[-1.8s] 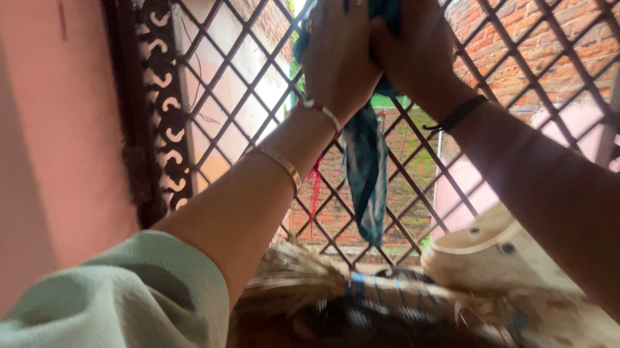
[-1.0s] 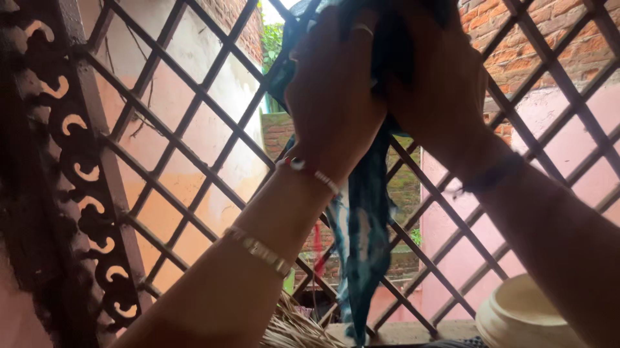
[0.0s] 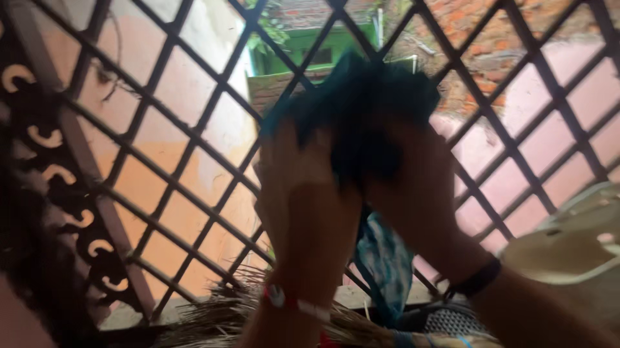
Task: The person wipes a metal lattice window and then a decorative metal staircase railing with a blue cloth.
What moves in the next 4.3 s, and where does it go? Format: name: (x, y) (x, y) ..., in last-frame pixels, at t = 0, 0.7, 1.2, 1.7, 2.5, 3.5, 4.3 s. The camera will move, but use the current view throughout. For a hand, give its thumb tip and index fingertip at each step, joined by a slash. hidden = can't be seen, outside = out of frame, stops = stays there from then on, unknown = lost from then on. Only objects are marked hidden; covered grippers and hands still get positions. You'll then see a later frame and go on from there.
blue patterned cloth: (358, 121) (308, 89) (289, 92) (272, 104) (164, 75) (190, 204) (296, 99)
left hand: (348, 183)/(328, 138) (290, 131)/(278, 88) (281, 144)/(245, 43) (260, 125)/(212, 90) (170, 127)/(127, 98) (205, 241)/(187, 232) (288, 131)/(266, 92)
right hand: (367, 165)/(371, 124) (315, 112)/(312, 71) (309, 112)/(302, 65) (320, 117)/(306, 75) (232, 119)/(220, 77) (226, 257)/(205, 210) (351, 130)/(336, 93)

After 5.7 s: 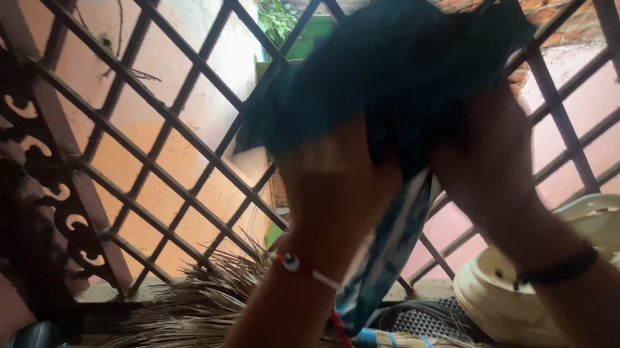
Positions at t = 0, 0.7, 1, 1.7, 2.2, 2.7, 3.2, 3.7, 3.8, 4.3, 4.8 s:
blue patterned cloth: (387, 92) (313, 133) (347, 115) (315, 77) (331, 93) (332, 96) (347, 135) (350, 167) (341, 96) (352, 122) (352, 128)
left hand: (387, 144)/(353, 93) (321, 213)/(290, 145) (338, 194)/(325, 163) (308, 133)/(284, 88) (312, 124)/(258, 56) (310, 124)/(275, 73) (329, 167)/(315, 135) (330, 194)/(325, 162) (325, 147)/(300, 105) (335, 161)/(320, 122) (332, 159)/(314, 124)
right hand: (444, 132)/(438, 90) (343, 203)/(342, 163) (388, 180)/(384, 126) (341, 125)/(339, 80) (342, 89)/(361, 28) (371, 123)/(370, 71) (365, 173)/(373, 136) (372, 205)/(384, 174) (371, 144)/(371, 90) (383, 169)/(391, 137) (379, 176)/(395, 143)

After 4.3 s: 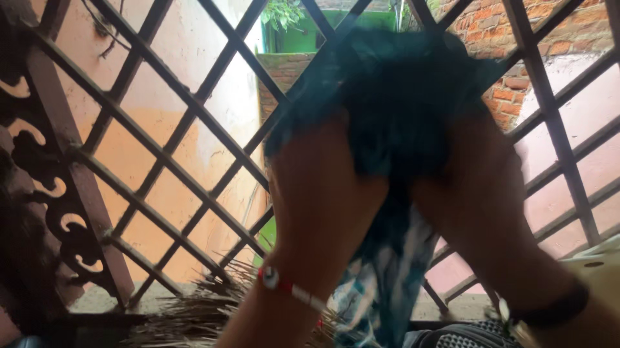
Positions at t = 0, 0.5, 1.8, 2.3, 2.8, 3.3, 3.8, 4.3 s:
blue patterned cloth: (392, 116) (390, 122) (428, 72) (266, 72) (376, 66) (441, 63) (430, 194) (392, 75)
left hand: (373, 160)/(359, 114) (368, 156)/(350, 116) (450, 161)/(452, 121) (265, 154)/(221, 103) (449, 135)/(431, 92) (398, 70)/(390, 12) (420, 267)/(416, 208) (369, 30)/(360, 12)
right hand: (419, 170)/(432, 135) (412, 177)/(433, 141) (437, 115)/(447, 91) (271, 146)/(266, 94) (476, 127)/(445, 64) (468, 72)/(471, 30) (429, 261)/(427, 217) (423, 15)/(431, 5)

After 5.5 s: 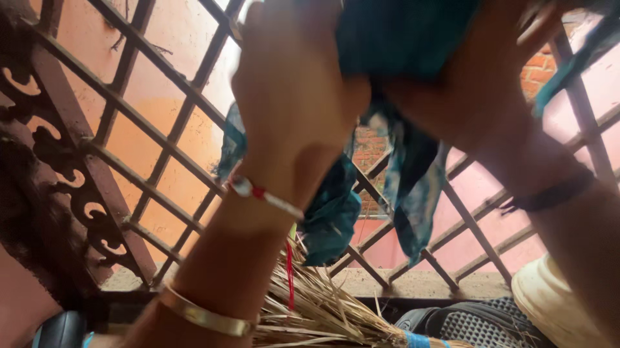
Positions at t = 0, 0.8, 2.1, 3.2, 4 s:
blue patterned cloth: (392, 63) (389, 167) (378, 108) (370, 156) (452, 78)
left hand: (347, 85)/(332, 3) (357, 195)/(331, 138) (346, 157)/(325, 94) (340, 188)/(317, 150) (405, 130)/(385, 63)
right hand: (382, 78)/outside (376, 194)/(385, 142) (403, 128)/(388, 90) (392, 196)/(372, 129) (464, 83)/(478, 48)

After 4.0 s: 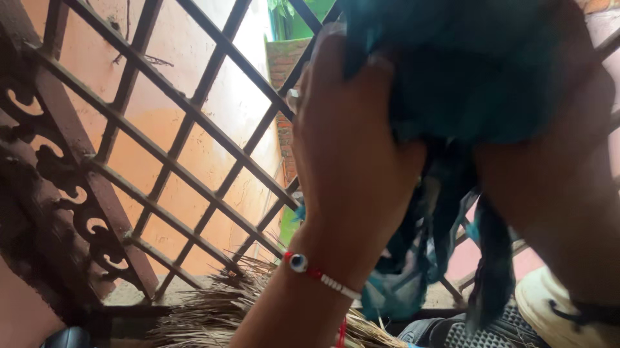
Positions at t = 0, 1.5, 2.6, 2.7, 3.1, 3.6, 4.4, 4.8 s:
blue patterned cloth: (455, 92) (399, 126) (386, 155) (401, 163) (386, 119) (356, 98) (450, 67) (405, 87)
left hand: (408, 143)/(388, 78) (378, 193)/(359, 146) (398, 191)/(368, 141) (403, 212)/(374, 164) (395, 99)/(301, 8) (399, 124)/(327, 50) (433, 103)/(409, 13) (365, 113)/(355, 33)
right hand: (467, 95)/(481, 61) (398, 193)/(398, 137) (389, 189)/(409, 127) (392, 183)/(408, 127) (384, 164)/(402, 106) unknown

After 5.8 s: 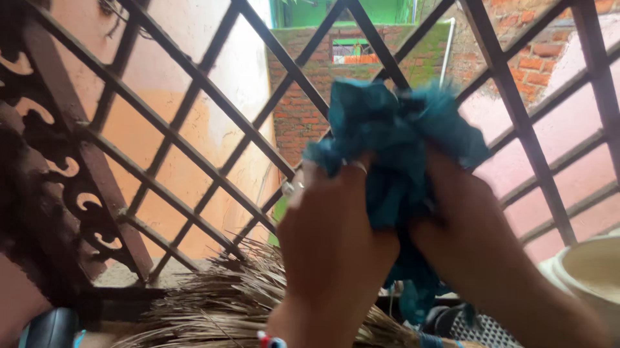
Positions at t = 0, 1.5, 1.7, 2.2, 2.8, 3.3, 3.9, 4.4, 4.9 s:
blue patterned cloth: (397, 155) (410, 127) (416, 115) (436, 123) (452, 79) (442, 107) (448, 98) (442, 136) (421, 135)
left hand: (383, 213)/(369, 125) (376, 196)/(377, 120) (377, 174)/(375, 100) (399, 186)/(406, 107) (396, 131)/(401, 62) (399, 174)/(402, 109) (402, 133)/(405, 69) (402, 187)/(410, 132) (386, 185)/(391, 130)
right hand: (421, 201)/(402, 117) (429, 183)/(411, 113) (449, 182)/(419, 131) (462, 182)/(434, 132) (466, 132)/(449, 84) (463, 168)/(434, 130) (445, 134)/(417, 111) (452, 176)/(424, 138) (429, 185)/(411, 134)

